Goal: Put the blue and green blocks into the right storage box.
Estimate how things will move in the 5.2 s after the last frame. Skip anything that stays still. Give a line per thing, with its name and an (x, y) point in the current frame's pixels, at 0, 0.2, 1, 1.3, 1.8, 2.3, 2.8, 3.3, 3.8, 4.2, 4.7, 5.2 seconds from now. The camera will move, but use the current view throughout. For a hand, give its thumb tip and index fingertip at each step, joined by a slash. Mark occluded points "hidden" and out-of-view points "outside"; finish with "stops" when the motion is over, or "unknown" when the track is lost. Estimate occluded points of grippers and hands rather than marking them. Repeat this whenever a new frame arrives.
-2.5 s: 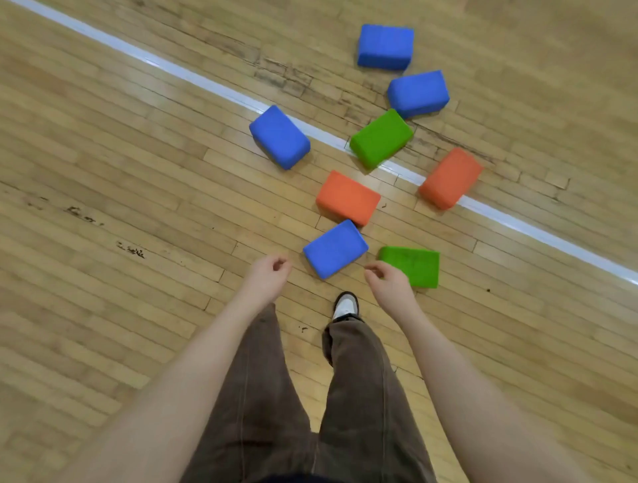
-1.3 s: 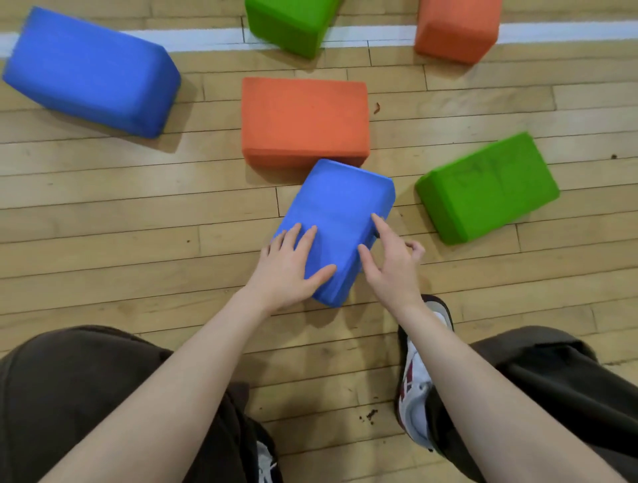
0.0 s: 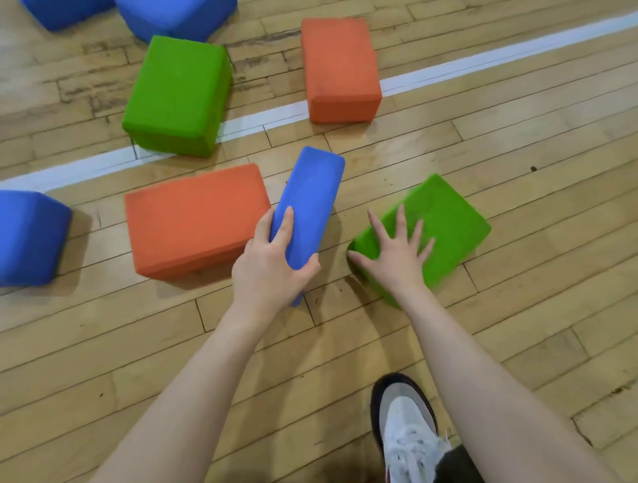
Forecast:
blue foam block: (309, 211) (308, 213) (295, 265) (295, 260) (242, 259) hidden hidden hidden hidden hidden hidden hidden
green foam block: (427, 235) (426, 235) (394, 261) (392, 255) (363, 233) hidden hidden hidden hidden hidden hidden hidden
left hand: (318, 256)/(292, 205) (317, 258)/(290, 209) (299, 324)/(277, 270) (284, 315)/(265, 258) (160, 371)/(108, 243) unknown
right hand: (349, 251)/(370, 210) (349, 251)/(366, 223) (344, 289)/(393, 254) (338, 289)/(380, 248) (300, 333)/(338, 211) unknown

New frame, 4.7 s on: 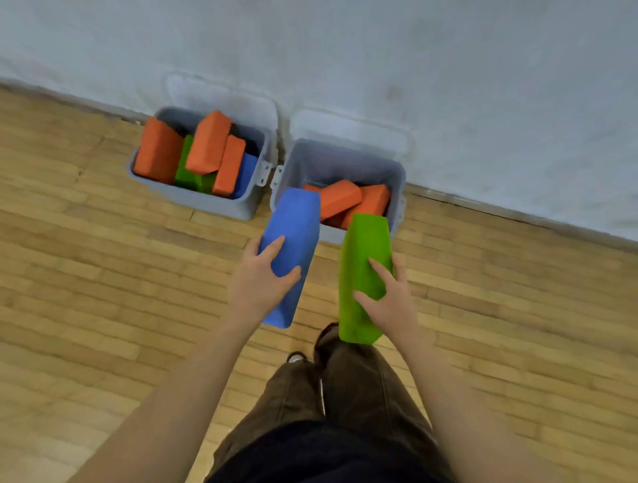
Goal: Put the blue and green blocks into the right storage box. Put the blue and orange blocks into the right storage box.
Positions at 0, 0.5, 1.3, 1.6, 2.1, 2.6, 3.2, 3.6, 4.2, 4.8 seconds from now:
blue foam block: (290, 249) (304, 188) (314, 182) (297, 181) (297, 181) (297, 181) hidden hidden hidden hidden
green foam block: (365, 276) (370, 200) (341, 176) (319, 179) (319, 179) (319, 179) hidden hidden hidden hidden
left hand: (297, 264)/(280, 232) (319, 138)/(308, 116) (303, 118)/(300, 115) (288, 98)/(289, 102) (287, 165)/(288, 170) (315, 311)/(314, 312) outside outside outside outside
right hand: (354, 291)/(370, 257) (363, 163)/(379, 142) (339, 124)/(346, 121) (336, 116)/(340, 117) (345, 159)/(344, 165) (313, 248)/(309, 255) outside outside outside outside

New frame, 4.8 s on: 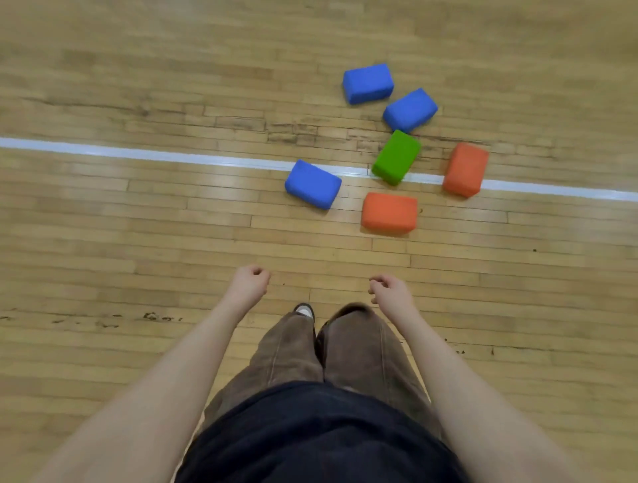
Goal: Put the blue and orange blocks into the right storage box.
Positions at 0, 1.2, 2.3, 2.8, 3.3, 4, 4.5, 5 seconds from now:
blue foam block: (313, 184) (317, 183) (311, 206) (344, 176) (360, 179) (347, 183) (356, 199) (356, 196)
orange foam block: (390, 213) (390, 213) (390, 213) (390, 213) (393, 212) (381, 202) (384, 213) (386, 214)
left hand: (267, 271)/(273, 277) (309, 158)/(309, 150) (305, 177)/(302, 175) (331, 172)/(332, 162) (355, 179)/(353, 170) (344, 180)/(343, 169) (353, 193)/(354, 185) (353, 191)/(355, 182)
right hand: (374, 280)/(370, 277) (332, 166)/(335, 162) (315, 184)/(321, 176) (345, 175)/(353, 164) (365, 198)/(382, 190) (362, 190)/(370, 183) (371, 201)/(382, 202) (364, 201)/(385, 203)

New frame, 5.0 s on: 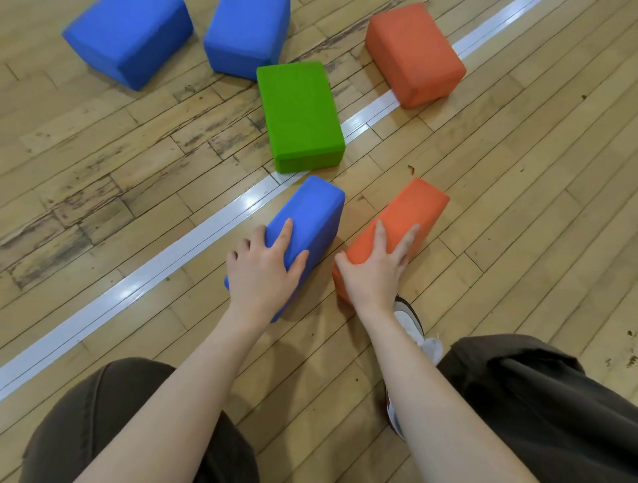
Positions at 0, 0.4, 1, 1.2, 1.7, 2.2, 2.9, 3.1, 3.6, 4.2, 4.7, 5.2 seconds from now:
blue foam block: (296, 235) (252, 238) (119, 147) (71, 135) hidden hidden hidden hidden hidden hidden hidden outside
orange foam block: (395, 233) (330, 202) hidden hidden hidden hidden hidden hidden hidden hidden hidden outside
left hand: (302, 252)/(283, 228) (252, 250)/(224, 227) unknown
right hand: (340, 250)/(380, 217) (298, 246)/(313, 193) unknown

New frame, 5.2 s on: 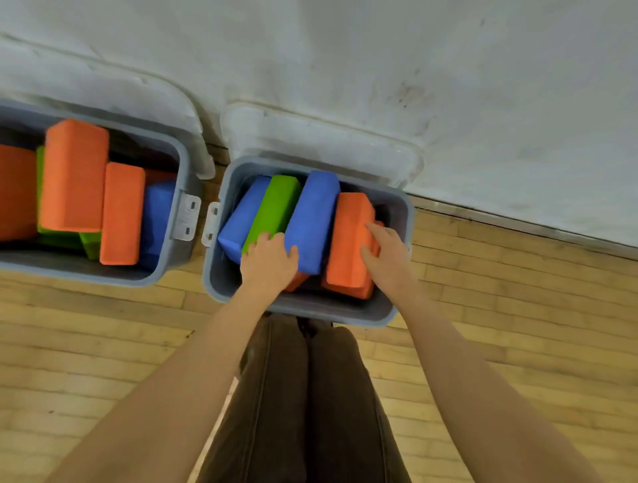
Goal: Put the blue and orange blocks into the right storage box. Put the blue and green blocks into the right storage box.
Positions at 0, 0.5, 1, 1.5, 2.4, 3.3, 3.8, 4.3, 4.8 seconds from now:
left hand: (293, 245)/(279, 240) (179, 355)/(188, 346) outside outside outside outside outside outside outside
right hand: (364, 243)/(367, 218) (340, 324)/(331, 298) (280, 463)/(268, 437) outside outside outside outside outside outside

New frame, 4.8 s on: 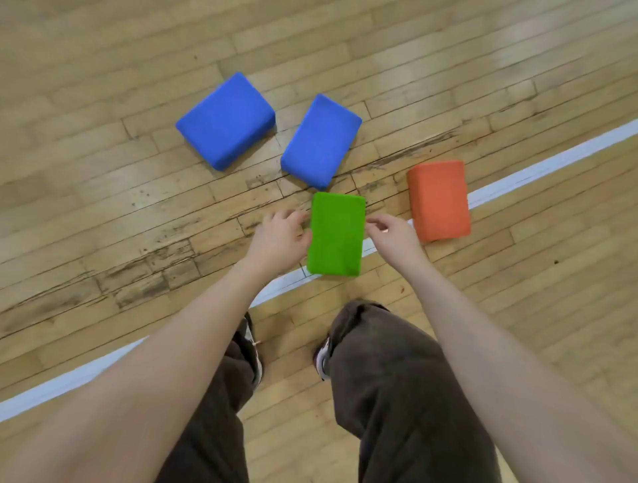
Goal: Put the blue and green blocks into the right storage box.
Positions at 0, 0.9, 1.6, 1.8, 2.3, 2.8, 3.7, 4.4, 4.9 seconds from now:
green foam block: (336, 234) (320, 231) (346, 189) (346, 189) (354, 192) (367, 206) outside outside outside
blue foam block: (321, 140) (321, 140) (322, 141) (321, 142) (321, 143) (323, 157) outside hidden outside
left hand: (309, 226)/(306, 209) (309, 216)/(306, 196) (306, 158)/(290, 134) (312, 167)/(292, 137) (315, 160)/(303, 137) (317, 166)/(314, 142) unknown
right hand: (368, 226)/(364, 220) (327, 226)/(346, 212) (337, 178)/(353, 160) (340, 178)/(355, 162) (352, 181)/(368, 165) (364, 189)/(380, 168) outside unknown

